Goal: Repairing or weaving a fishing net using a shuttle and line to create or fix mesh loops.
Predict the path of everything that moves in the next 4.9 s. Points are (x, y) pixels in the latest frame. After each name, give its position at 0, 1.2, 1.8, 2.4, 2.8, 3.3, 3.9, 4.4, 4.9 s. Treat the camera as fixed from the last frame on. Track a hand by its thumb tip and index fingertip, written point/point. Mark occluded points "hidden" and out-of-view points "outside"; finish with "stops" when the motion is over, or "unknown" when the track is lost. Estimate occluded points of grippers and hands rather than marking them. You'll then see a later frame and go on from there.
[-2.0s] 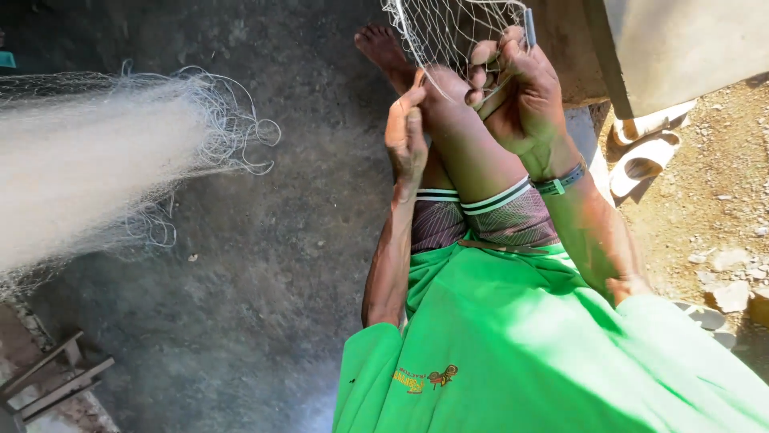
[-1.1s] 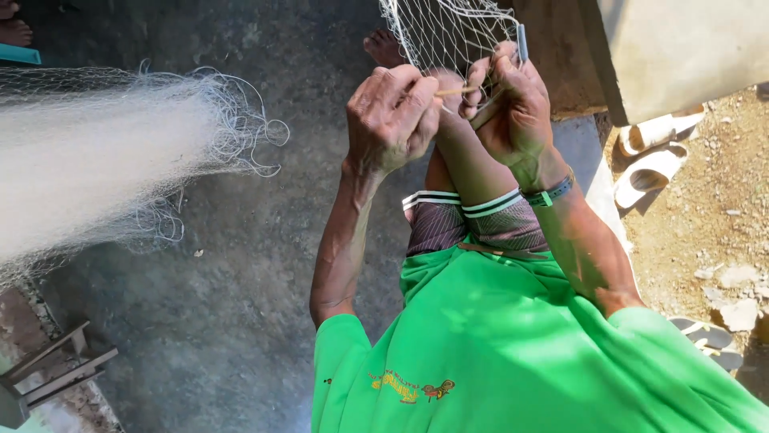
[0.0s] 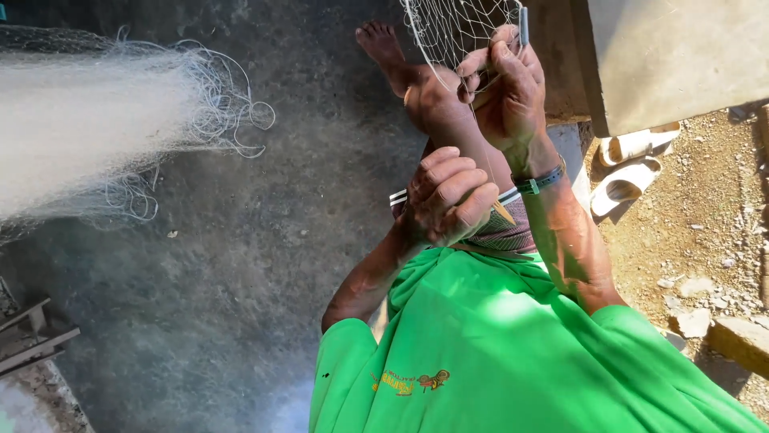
wooden netting shuttle: (495, 204) (522, 210) (428, 95) (438, 87) (433, 101) (422, 187) (417, 174) (432, 184) (459, 205)
white mesh fishing net with rope edge and sinker: (461, 32) (463, 39) (448, 36) (439, 43) (442, 34) (441, 48) (437, 52) (440, 55) (418, 30)
left hand: (487, 196)/(495, 188) (522, 209)/(526, 198) (420, 100)/(419, 90) (435, 113)/(412, 76) (445, 114)/(445, 109) (414, 198)/(414, 190) (404, 179)/(407, 175) (419, 185)/(420, 182) (432, 201)/(439, 191)
right hand: (499, 46)/(497, 45) (463, 94)/(489, 62) (456, 91)/(480, 73) (443, 96)/(465, 73) (438, 90)/(464, 71) (433, 99)/(463, 73) (434, 98)/(456, 73) (438, 97)/(458, 73) (431, 102)/(448, 93)

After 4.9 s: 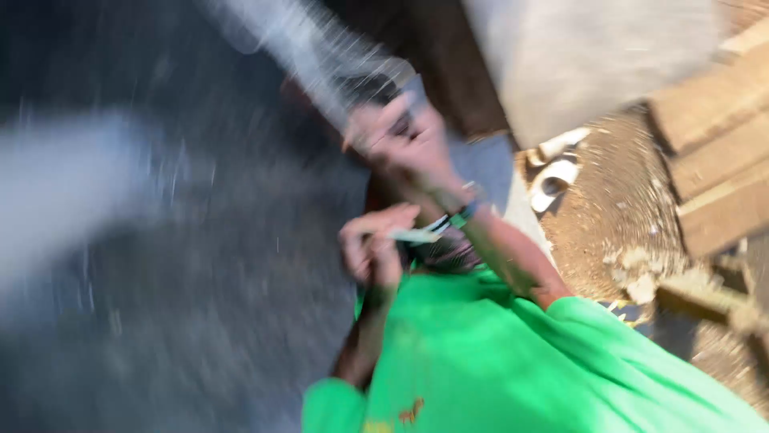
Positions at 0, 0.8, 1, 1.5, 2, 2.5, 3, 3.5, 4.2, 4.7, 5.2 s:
wooden netting shuttle: (411, 236) (413, 225) (404, 238) (380, 252) (394, 246) (409, 235) (484, 213) (437, 180) (376, 137) (413, 175) (425, 227)
white mesh fishing net with rope edge and sinker: (346, 78) (347, 50) (351, 81) (349, 103) (358, 102) (396, 73) (407, 83) (398, 81) (394, 73) (395, 76) (392, 88)
left hand: (384, 236)/(390, 224) (398, 225)/(401, 217) (409, 237)/(407, 231) (377, 260)/(376, 252) (398, 252)/(397, 241) (418, 238)/(418, 227) (496, 216)/(500, 198) (372, 138)/(366, 125) (391, 149)/(386, 132) (419, 201)/(420, 191) (425, 227)/(427, 216)
right hand: (369, 142)/(383, 132) (368, 114)/(371, 117) (371, 122)/(375, 119) (392, 139)/(364, 105) (389, 133)/(377, 127) (420, 121)/(425, 115) (417, 141)/(431, 114) (436, 113)/(434, 105) (430, 111)/(431, 109) (421, 115)/(414, 113) (418, 112)/(411, 109)

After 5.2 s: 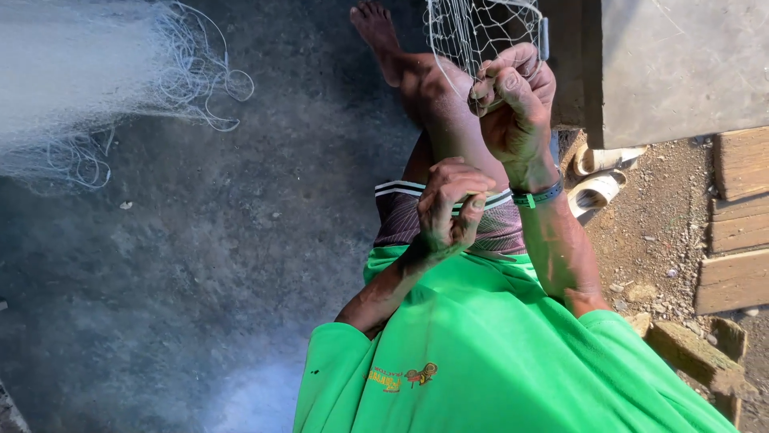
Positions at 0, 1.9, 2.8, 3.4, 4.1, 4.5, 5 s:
wooden netting shuttle: (477, 197) (397, 140) (419, 123) (357, 84) (344, 83) (410, 123) (432, 105)
white mesh fishing net with rope edge and sinker: (481, 36) hidden (460, 20) (435, 28) (431, 41) (446, 41) (446, 39)
left hand: (478, 198)/(482, 187) (397, 146)/(405, 133) (403, 129)/(409, 127) (381, 68)/(398, 74) (357, 85)/(381, 80) (396, 128)/(398, 125) (420, 113)/(414, 105)

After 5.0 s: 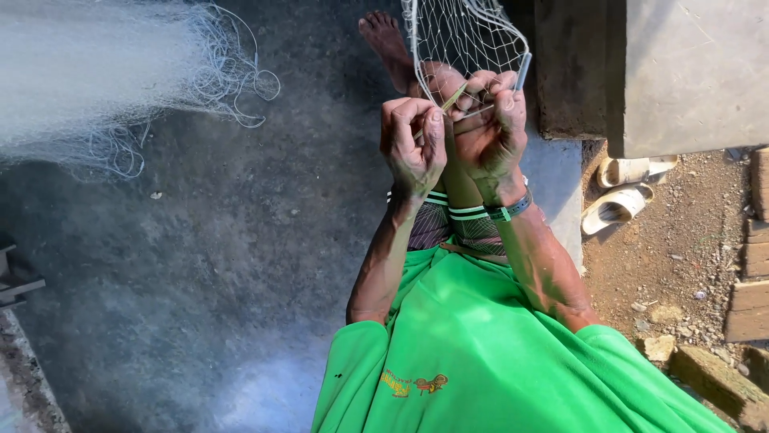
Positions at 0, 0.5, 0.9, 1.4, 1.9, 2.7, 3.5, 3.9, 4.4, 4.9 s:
wooden netting shuttle: (447, 105) (497, 62) (409, 105) (424, 42) hidden hidden (459, 88) (458, 88) (451, 92) (435, 78)
white mesh fishing net with rope edge and sinker: (464, 41) (461, 30) (478, 38) (492, 37) (485, 32) (487, 24) (480, 33) (475, 37) (470, 41) (465, 38)
left hand: (434, 112)/(430, 105) (482, 79)/(482, 69) (408, 106)/(413, 93) (325, 10)/(373, 13) (350, 24)/(359, 11) (400, 60)/(390, 41) (444, 92)/(447, 84) (448, 88)/(449, 79) (442, 88)/(442, 82) (446, 81)/(448, 73)
right hand: (498, 92)/(493, 93) (469, 100)/(488, 101) (478, 89)/(507, 88) (486, 89)/(518, 84) (482, 78)/(516, 80) (489, 74)/(522, 84) (493, 83)/(518, 90) (491, 88)/(515, 94) (481, 96)/(506, 97) (479, 99)/(507, 100)

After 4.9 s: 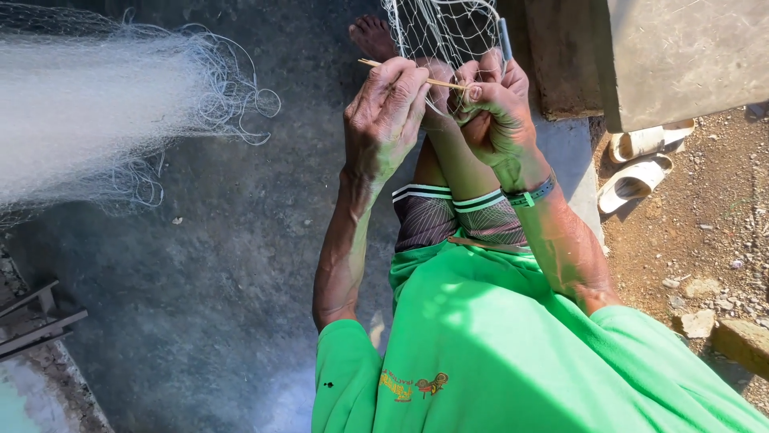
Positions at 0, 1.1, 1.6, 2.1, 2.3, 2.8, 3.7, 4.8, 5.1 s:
wooden netting shuttle: (413, 76) (433, 225) (464, 233) (460, 232) (450, 226) (493, 224) (440, 105) (449, 115) (445, 107)
white mesh fishing net with rope edge and sinker: (442, 32) (456, 37) (466, 49) (476, 49) (480, 47) (488, 45) (465, 51) (462, 51) (476, 46)
left hand: (425, 77)/(425, 69) (408, 239)/(427, 227) (458, 228)/(465, 225) (446, 217)/(460, 218) (435, 209)/(451, 213) (480, 218)/(485, 205) (448, 113)/(451, 100) (443, 119)/(442, 108) (437, 113)/(436, 104)
right hand: (463, 90)/(492, 87) (460, 94)/(500, 91) (472, 104)/(504, 98) (483, 95)/(512, 82) (489, 88)/(516, 76) (473, 108)/(501, 87) (487, 80)/(495, 72) (478, 81)/(488, 75) (500, 76)/(509, 70)

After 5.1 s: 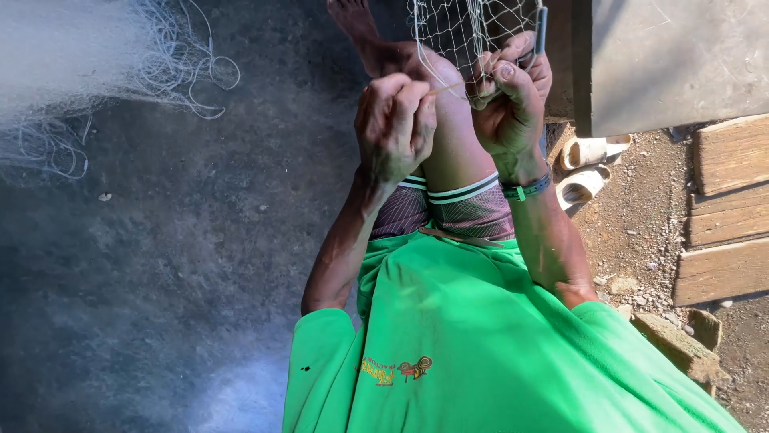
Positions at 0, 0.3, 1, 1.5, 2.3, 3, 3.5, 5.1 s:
wooden netting shuttle: (440, 90) (436, 94) (438, 193) (437, 165) (446, 187) (379, 141) hidden hidden
white mesh fishing net with rope edge and sinker: (473, 30) (470, 30) (467, 21) (453, 31) (418, 36) (458, 2) outside hidden
left hand: (431, 96)/(430, 86) (443, 102)/(440, 86) (430, 205)/(436, 195) (434, 177)/(437, 176) (452, 178)/(441, 196) (359, 158)/(348, 136) (493, 206)/(483, 202) (470, 237)/(479, 232)
right hand: (495, 65)/(504, 59) (484, 66)/(494, 62) (482, 60)/(483, 51) (481, 69)/(471, 61) (425, 56)/(433, 55) (505, 31)/(496, 39) (515, 43)/(522, 36) unknown

